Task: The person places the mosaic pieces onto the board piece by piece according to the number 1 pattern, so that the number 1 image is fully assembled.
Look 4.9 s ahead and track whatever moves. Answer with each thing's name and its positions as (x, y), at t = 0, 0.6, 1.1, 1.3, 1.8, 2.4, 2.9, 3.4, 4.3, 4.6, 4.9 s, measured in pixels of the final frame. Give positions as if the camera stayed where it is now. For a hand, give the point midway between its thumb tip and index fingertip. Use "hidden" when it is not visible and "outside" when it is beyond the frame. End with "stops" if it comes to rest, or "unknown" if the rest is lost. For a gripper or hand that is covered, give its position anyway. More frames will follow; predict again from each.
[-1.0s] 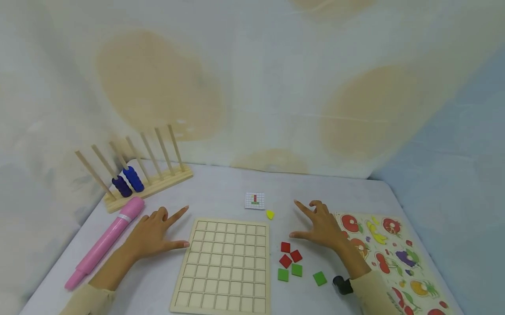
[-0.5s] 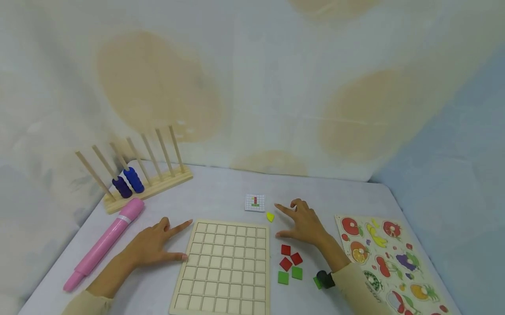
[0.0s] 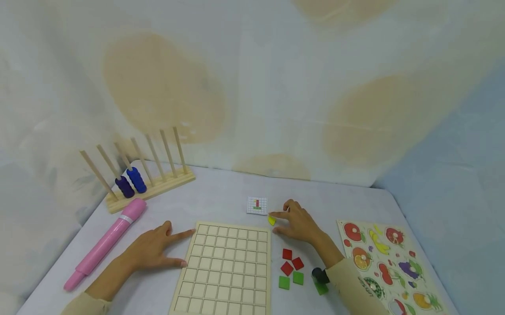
yellow mosaic tile: (272, 220) (277, 225) (270, 226) (260, 229) (237, 236) (224, 240) stops
right hand: (272, 222) (281, 226) (274, 227) (264, 230) (241, 236) (228, 241) (224, 242) (233, 240) (287, 253) stops

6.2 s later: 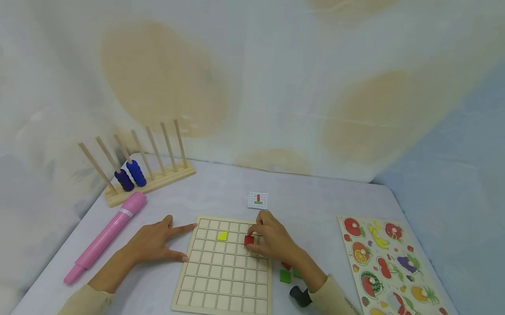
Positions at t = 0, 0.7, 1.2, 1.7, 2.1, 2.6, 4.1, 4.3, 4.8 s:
red square tile: (249, 240) (234, 237) stops
red square tile: (299, 256) (299, 256) (299, 256) hidden hidden hidden (290, 252) (279, 251) (252, 247)
right hand: (249, 241) (235, 236) (233, 237) (248, 238) (277, 243) (292, 250) (292, 255) (283, 253) (255, 249)

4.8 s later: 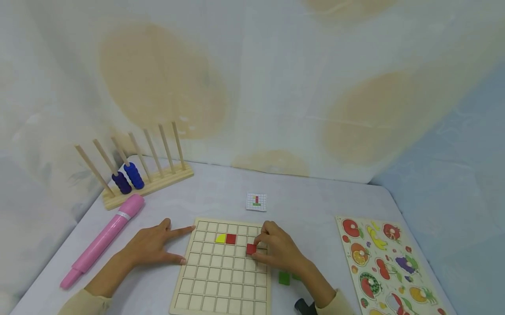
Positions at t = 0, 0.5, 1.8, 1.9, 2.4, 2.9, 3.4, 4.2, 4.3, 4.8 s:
red square tile: (251, 249) (233, 250) (229, 250) stops
red square tile: hidden hidden hidden hidden (286, 263) (287, 263) (278, 260) (240, 259) (237, 260) (229, 260)
right hand: (254, 251) (237, 250) (265, 250) (271, 251) (286, 264) (289, 267) (280, 261) (244, 260) (240, 261) (232, 262)

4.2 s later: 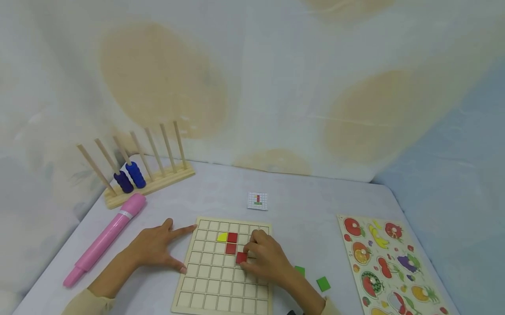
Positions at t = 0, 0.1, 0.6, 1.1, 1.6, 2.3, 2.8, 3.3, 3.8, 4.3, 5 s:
red square tile: (241, 258) (238, 259) (230, 259) stops
green square tile: (324, 283) (324, 283) (324, 283) (324, 283) (324, 283) (324, 283) (324, 283) (324, 285) (316, 284) (282, 279) (239, 276)
right hand: (245, 259) (242, 260) (233, 260) (233, 263) (246, 274) (302, 282) (320, 285) (323, 288) (313, 286) (281, 281) (239, 279)

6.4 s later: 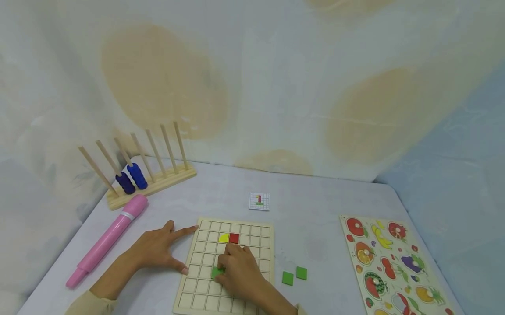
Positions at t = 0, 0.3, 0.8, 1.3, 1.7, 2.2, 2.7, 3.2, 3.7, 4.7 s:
green square tile: (301, 273) (301, 273) (301, 273) (301, 273) (301, 273) (302, 274) (289, 274) (263, 269) (239, 272) (229, 273)
right hand: (218, 276) (219, 276) (252, 269) (289, 271) (300, 273) (301, 277) (288, 275) (262, 271) (241, 273) (234, 274)

